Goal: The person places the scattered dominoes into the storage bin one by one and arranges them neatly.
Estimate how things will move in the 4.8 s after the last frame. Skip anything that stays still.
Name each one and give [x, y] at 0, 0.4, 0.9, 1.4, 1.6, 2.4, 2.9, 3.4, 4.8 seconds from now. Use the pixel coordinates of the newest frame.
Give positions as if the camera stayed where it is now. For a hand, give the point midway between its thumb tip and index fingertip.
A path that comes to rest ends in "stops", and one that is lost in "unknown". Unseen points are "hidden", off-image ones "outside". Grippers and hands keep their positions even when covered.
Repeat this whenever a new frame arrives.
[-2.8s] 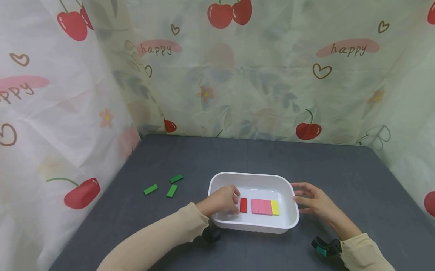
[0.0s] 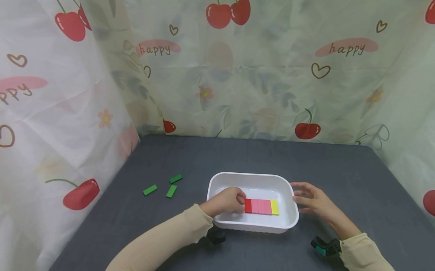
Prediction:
left hand: [243, 203] [243, 197] [230, 179] [192, 169] [182, 173] [169, 186] [172, 189] stops

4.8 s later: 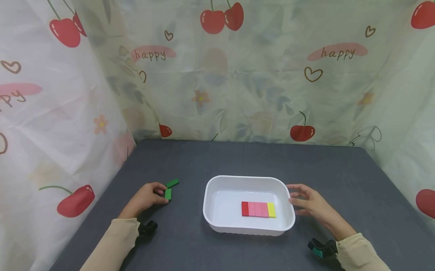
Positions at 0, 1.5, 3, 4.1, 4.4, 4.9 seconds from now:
green domino: [168, 194] [210, 185] [237, 205] stops
left hand: [170, 194] [210, 184] [235, 204] stops

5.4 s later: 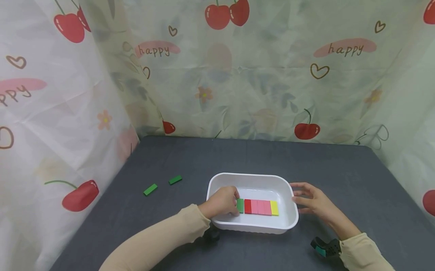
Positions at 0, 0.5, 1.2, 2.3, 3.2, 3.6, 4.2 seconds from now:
left hand: [238, 205] [237, 203] [238, 204] [204, 161] [179, 177] stops

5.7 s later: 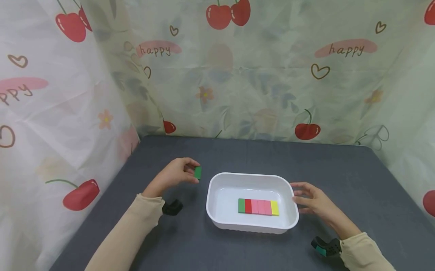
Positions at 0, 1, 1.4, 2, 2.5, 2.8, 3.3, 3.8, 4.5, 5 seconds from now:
dark green domino: [198, 173] [225, 190] [231, 195] [234, 199] [236, 204] stops
left hand: [200, 172] [225, 189] [231, 194] [232, 198] [233, 202] stops

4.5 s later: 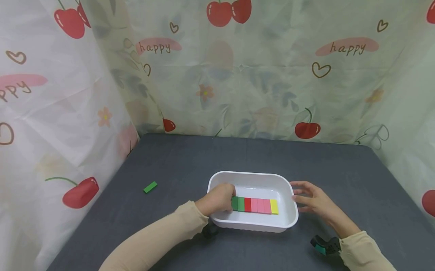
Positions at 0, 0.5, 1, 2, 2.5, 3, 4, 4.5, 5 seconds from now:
left hand: [232, 202] [232, 202] [232, 201] [197, 158] [171, 161] [156, 174] [158, 185] stops

